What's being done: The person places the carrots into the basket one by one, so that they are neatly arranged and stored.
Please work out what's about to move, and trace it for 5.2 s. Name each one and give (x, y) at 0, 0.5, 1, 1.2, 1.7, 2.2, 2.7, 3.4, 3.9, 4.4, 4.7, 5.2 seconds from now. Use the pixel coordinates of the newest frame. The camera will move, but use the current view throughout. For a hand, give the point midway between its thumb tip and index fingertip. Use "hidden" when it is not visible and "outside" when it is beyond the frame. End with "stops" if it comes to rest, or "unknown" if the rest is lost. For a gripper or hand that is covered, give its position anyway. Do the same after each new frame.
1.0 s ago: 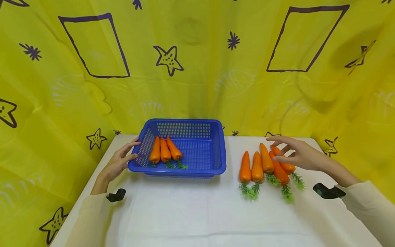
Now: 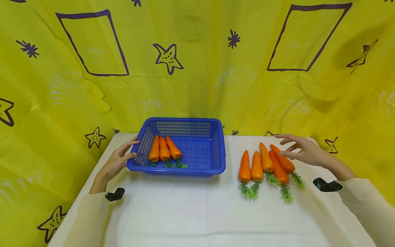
orange carrot with green leaves: (285, 161) (285, 161) (285, 161) (284, 160) (284, 160) (284, 160) (286, 159) (290, 142) (280, 135) (253, 129) (238, 126) (215, 128)
right hand: (282, 146) (282, 148) (282, 154) (282, 154) (281, 155) (280, 155) (281, 155) (286, 138) (280, 129) (251, 124) (235, 122) (212, 123)

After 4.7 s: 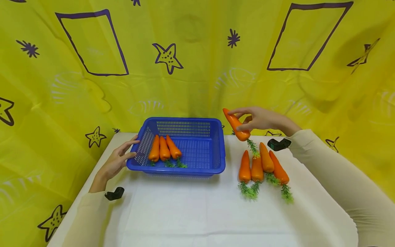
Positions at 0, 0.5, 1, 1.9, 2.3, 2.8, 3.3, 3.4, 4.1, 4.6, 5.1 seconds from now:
orange carrot with green leaves: (238, 126) (214, 127) (196, 132) (184, 144) (182, 146) stops
right hand: (235, 122) (212, 123) (193, 128) (181, 141) (179, 143) (177, 145) (177, 145) (177, 145) (180, 143) (186, 138) (203, 134)

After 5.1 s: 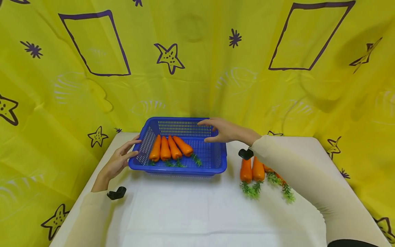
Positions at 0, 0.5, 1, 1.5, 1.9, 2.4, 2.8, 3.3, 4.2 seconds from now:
orange carrot with green leaves: (279, 176) (279, 176) (279, 176) (279, 176) (279, 176) (279, 176) (282, 168) (282, 168) (284, 172)
right hand: (204, 134) (230, 135) (261, 143) (277, 149) (279, 151) (281, 158) (280, 162) (279, 163) (278, 164)

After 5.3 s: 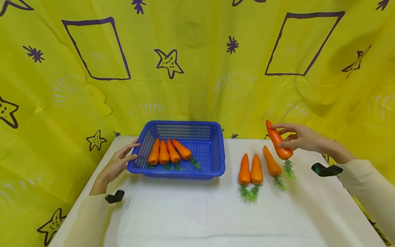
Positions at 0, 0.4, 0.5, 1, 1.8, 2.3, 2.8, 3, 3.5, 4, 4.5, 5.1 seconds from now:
orange carrot with green leaves: (278, 142) (272, 134) (270, 132) (249, 126) (216, 126) (202, 132) (194, 140) (192, 143) (189, 147) stops
right hand: (279, 138) (272, 129) (269, 128) (249, 121) (215, 122) (200, 129) (192, 137) (190, 141) (187, 145) stops

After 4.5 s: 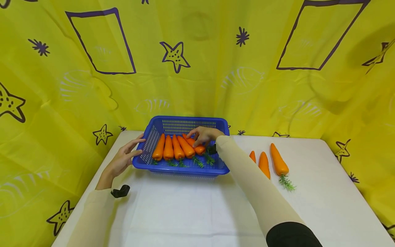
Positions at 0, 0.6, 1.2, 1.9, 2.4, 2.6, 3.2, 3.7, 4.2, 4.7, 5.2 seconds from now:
right hand: (192, 143) (193, 140) (199, 133) (238, 128) (261, 134) (268, 137) (280, 149) (279, 155) (276, 156) stops

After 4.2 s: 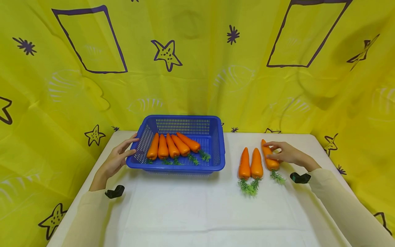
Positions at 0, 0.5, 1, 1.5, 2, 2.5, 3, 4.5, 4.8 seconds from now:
light orange carrot with green leaves: (270, 156) (270, 156) (270, 157) (269, 154) (269, 142) (267, 132) (252, 128) (172, 134) (164, 136)
right hand: (268, 152) (268, 152) (268, 152) (267, 150) (267, 139) (267, 127) (250, 124) (170, 131) (162, 133)

